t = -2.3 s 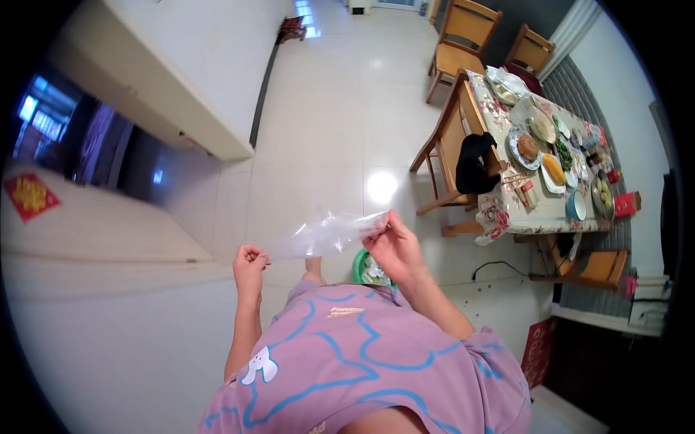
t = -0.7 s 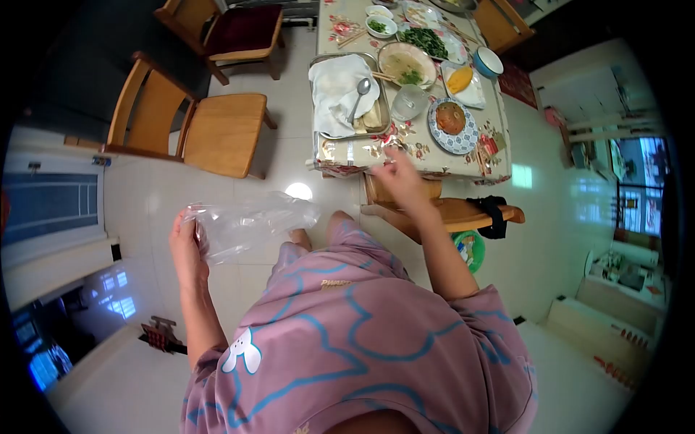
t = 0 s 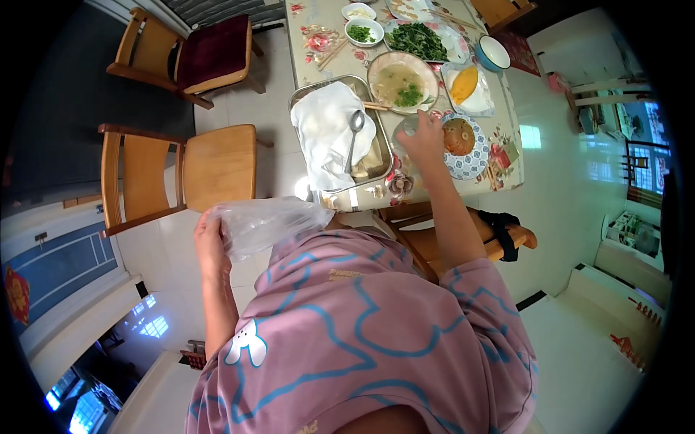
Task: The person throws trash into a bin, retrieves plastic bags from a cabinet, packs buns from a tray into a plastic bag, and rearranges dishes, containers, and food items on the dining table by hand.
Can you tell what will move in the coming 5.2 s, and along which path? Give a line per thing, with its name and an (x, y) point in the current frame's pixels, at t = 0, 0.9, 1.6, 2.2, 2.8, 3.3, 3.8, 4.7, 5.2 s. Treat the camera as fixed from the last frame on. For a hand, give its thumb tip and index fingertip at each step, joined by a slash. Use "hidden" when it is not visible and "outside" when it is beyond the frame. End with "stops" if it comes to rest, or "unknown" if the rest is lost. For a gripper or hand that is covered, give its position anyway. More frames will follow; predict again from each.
clear plastic bag: (266, 225) (258, 125) (253, 115) (239, 101) (235, 108) (241, 94) (282, 91) (225, 103) (269, 106)
white cloth: (330, 132) (326, 120) (328, 118) (506, 130) (485, 133) stops
metal spoon: (354, 135) (354, 124) (349, 121) (424, 127) (479, 137) stops
pair of wooden chopsticks: (376, 106) (376, 106) (376, 106) (376, 106) (334, 99) (392, 146) (406, 145) stops
clear drinking glass: (409, 132) (425, 130) stops
left hand: (219, 213)/(224, 208) (234, 90)/(242, 90) (232, 77)/(240, 78) (199, 84)/(206, 84) (189, 105)/(198, 101) (203, 85)/(208, 83) (239, 62)/(243, 66) (192, 73)/(202, 65) (236, 59)/(250, 59)
right hand: (400, 132)/(421, 108) (344, 145)/(373, 134) (348, 138)/(355, 139) (509, 150)/(510, 158) (369, 101)/(367, 94) (388, 157)/(388, 155) (381, 137)/(399, 128) (360, 146)/(379, 143) (362, 144)/(383, 138)

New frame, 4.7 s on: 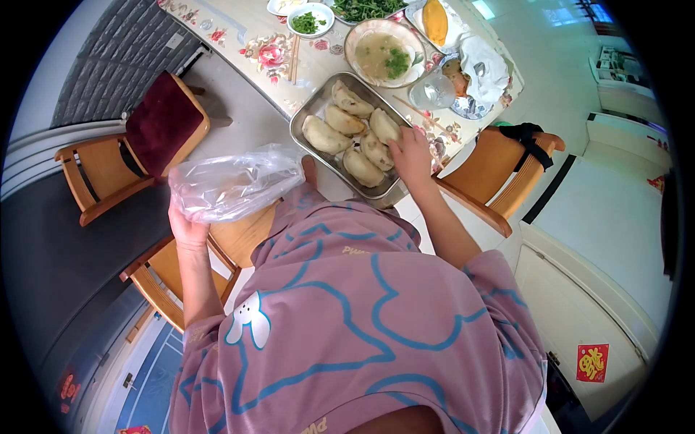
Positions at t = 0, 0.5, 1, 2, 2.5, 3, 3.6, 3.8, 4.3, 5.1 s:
clear plastic bag: (236, 184) (288, 164) (343, 148) (319, 143) (323, 145) (330, 147) (320, 151) (319, 152) (326, 148) (329, 140)
crescent-shaped steamed bun: (384, 126) (387, 124) (369, 155) (334, 143) (337, 140) (339, 142) (318, 154) stops
crescent-shaped steamed bun: (376, 152) (376, 152) (376, 152) (376, 152) (376, 150) (378, 146) (338, 141) (339, 142) (339, 134) (350, 143)
crescent-shaped steamed bun: (351, 101) (351, 101) (351, 101) (351, 101) (351, 101) (351, 101) (345, 98) (341, 96) (343, 165) (318, 135)
left hand: (178, 183)/(181, 167) (217, 141)/(230, 130) (312, 103)/(328, 109) (264, 133)/(270, 125) (288, 141)/(282, 136) (288, 129)/(297, 132) (266, 137)/(279, 135) (274, 141)/(283, 137) (289, 135)/(293, 130) (285, 143)/(290, 107)
right hand: (388, 143)/(401, 129) (387, 139)/(401, 122) (389, 152)/(364, 134) (384, 149)/(378, 137) (382, 160)/(387, 144) (392, 143)/(381, 142) (348, 111)/(356, 105) (338, 110)/(358, 100) (352, 154)/(350, 149) (362, 177)/(370, 162)

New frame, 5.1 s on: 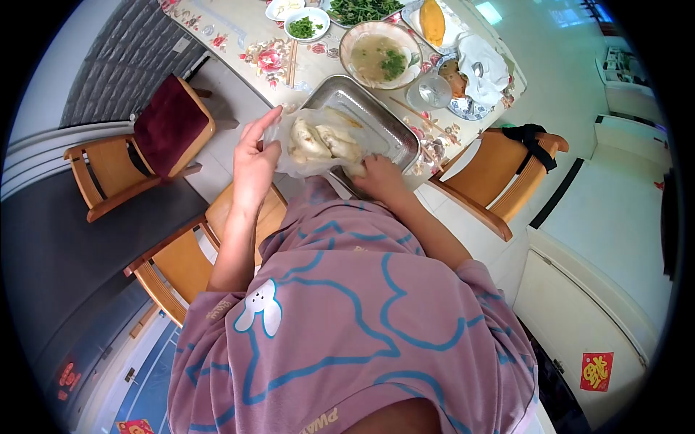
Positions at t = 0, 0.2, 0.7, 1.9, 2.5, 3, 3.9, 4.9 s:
clear plastic bag: (317, 141) (320, 143) (314, 139) (390, 166) (367, 172) (379, 167) (358, 179) (359, 157)
crescent-shaped steamed bun: (340, 144) (341, 144) (329, 136) hidden hidden hidden hidden hidden
crescent-shaped steamed bun: (356, 169) (378, 173) (356, 161) (364, 181) hidden hidden hidden hidden
crescent-shaped steamed bun: (343, 119) (343, 119) (343, 119) (343, 119) (335, 120) (366, 167) (343, 183) hidden
crescent-shaped steamed bun: hidden hidden hidden (320, 139) (320, 139) (320, 139) (313, 135) (354, 144)
left hand: (275, 145)/(279, 111) (277, 162)/(279, 117) (280, 170)/(276, 124) (339, 208)/(351, 172) (340, 213)/(347, 168) (351, 203)/(346, 154) (331, 205)/(320, 195) (329, 160)/(329, 130)
right hand: (357, 178)/(366, 164) (374, 180)/(387, 174) (358, 163)/(378, 152) (447, 140)/(443, 142) (332, 128)/(346, 115) (384, 153)/(370, 146) (319, 151)/(325, 127) (359, 153)/(369, 135)

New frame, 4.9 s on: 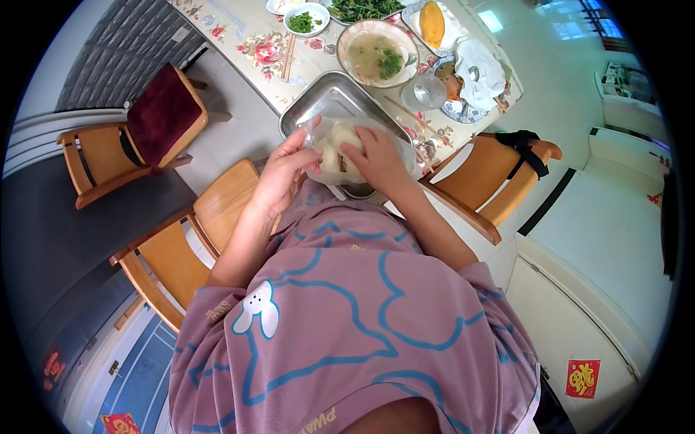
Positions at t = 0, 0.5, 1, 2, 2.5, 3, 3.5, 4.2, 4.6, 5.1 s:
clear plastic bag: (350, 152) (352, 145) (364, 137) (354, 140) (357, 147) (330, 134) (342, 145) (354, 155) (353, 145) (356, 148)
left hand: (319, 153)/(321, 124) (312, 131)/(320, 105) (332, 134)/(341, 108) (307, 130)/(307, 128) (332, 113)/(334, 110) (371, 149)/(375, 140) (365, 124)/(367, 131) (353, 140)/(360, 131) (322, 147)/(326, 139) (361, 143)/(365, 141)
right hand: (350, 149)/(361, 132) (400, 153)/(401, 153) (401, 143)/(408, 127) (393, 167)/(402, 147) (411, 166)/(413, 165) (358, 140)/(355, 127) (368, 163)/(372, 160) (368, 139)/(361, 135) (382, 137)/(386, 136) (379, 151)/(379, 145)

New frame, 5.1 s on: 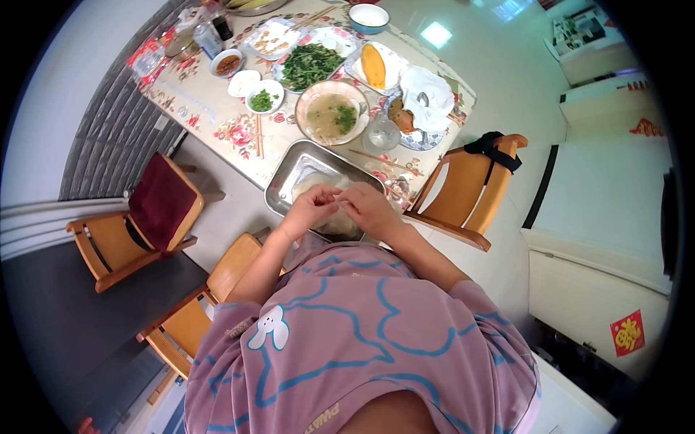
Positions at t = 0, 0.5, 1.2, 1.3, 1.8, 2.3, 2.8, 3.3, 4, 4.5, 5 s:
pair of wooden chopsticks: (384, 162) (384, 162) (384, 162) (384, 162) (384, 162) (384, 162) (384, 162) (384, 162) (379, 180) (409, 203) (343, 178)
left hand: (333, 200)/(337, 197) (325, 204)/(326, 200) (324, 201)/(329, 192) (323, 203)/(327, 194) (304, 207)/(300, 199) (259, 170)/(255, 168) (261, 136)/(255, 135) (241, 157)/(245, 155) (256, 202)/(258, 202) (266, 150)/(257, 157) (267, 163)/(262, 168)
right hand: (348, 204)/(347, 198) (348, 213)/(347, 212) (339, 197)/(335, 196) (337, 199)/(334, 198) (354, 190)/(356, 188) (371, 216)/(374, 217) (370, 217)/(373, 221) (393, 200)/(394, 207) (395, 194)/(396, 183) (415, 228)/(416, 218) (372, 191)/(368, 183)

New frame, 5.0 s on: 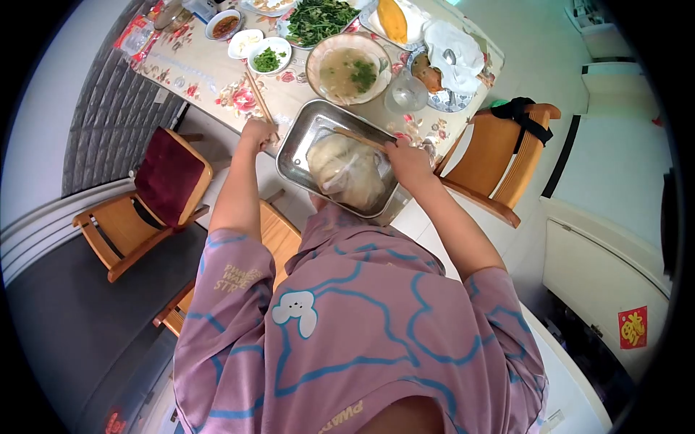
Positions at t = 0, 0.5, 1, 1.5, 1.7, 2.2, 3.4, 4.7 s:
white cloth: (455, 56) (455, 56) (455, 56) (455, 56) (453, 49) (447, 47) (459, 48) (345, 155)
metal spoon: (451, 62) (451, 62) (451, 62) (451, 62) (450, 60) (446, 65) (442, 65) (396, 212)
pair of wooden chopsticks: (260, 100) (310, 110) (362, 136) (373, 145) (373, 145) (373, 145) (373, 145) hidden
left hand: (277, 127)/(271, 133) (350, 186)/(355, 191) (312, 189)/(318, 206) (304, 194)/(314, 206) (296, 209)/(305, 216) (303, 230)/(311, 235) (315, 205)/(321, 204) (293, 185)/(291, 186)
right hand: (397, 157)/(393, 147) (330, 155)/(327, 153) (391, 150)/(392, 144) (459, 86)/(461, 73) (460, 65)/(463, 61) (453, 59)/(457, 54) (428, 68)/(448, 60) (376, 220)/(367, 199)

